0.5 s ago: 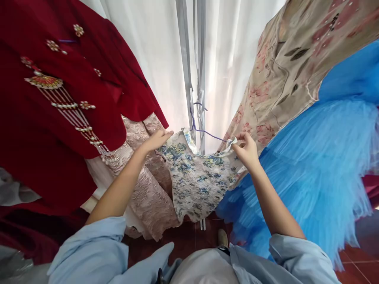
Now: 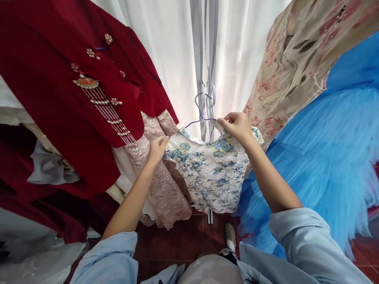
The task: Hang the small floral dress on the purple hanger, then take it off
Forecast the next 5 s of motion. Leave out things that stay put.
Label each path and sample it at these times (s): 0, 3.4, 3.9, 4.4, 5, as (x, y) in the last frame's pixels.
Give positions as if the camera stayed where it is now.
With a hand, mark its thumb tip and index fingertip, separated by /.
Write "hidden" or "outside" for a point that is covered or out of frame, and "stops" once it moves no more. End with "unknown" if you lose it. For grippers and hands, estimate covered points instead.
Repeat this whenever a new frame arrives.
small white and blue floral dress: (210, 172) (199, 176) (206, 169) (207, 168) (210, 164)
left hand: (170, 137)/(168, 145) (197, 215)/(191, 207) (210, 210)/(209, 214) (211, 204)/(210, 203) (217, 135)/(214, 141)
right hand: (218, 119)/(223, 124) (211, 203)/(215, 217) (209, 179)/(208, 187) (210, 131)/(209, 135) (212, 138)/(212, 144)

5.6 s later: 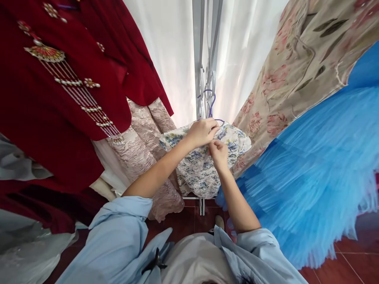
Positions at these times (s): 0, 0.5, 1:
small white and blue floral dress: (203, 162) (201, 165) (195, 173)
left hand: (217, 128)/(217, 133) (192, 108)/(190, 112) (160, 143)/(163, 153)
right hand: (208, 142)/(208, 147) (200, 186)/(200, 191) (185, 192)/(190, 175)

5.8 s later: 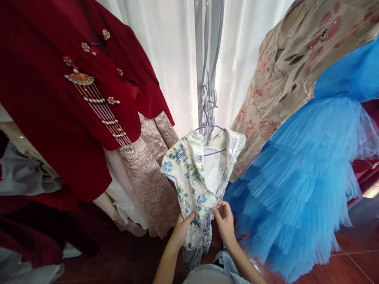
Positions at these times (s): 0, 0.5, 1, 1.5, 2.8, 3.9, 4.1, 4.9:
small white and blue floral dress: (198, 185) (200, 184) (204, 177) (211, 175) (215, 168) (199, 171) (207, 184) (241, 231)
right hand: (215, 209)/(217, 206) (201, 211)/(206, 218) (202, 222)/(203, 233) (210, 161)/(209, 167) (212, 145)/(213, 153) (210, 209)/(209, 215) (204, 213)/(207, 203) (237, 210)/(235, 213)

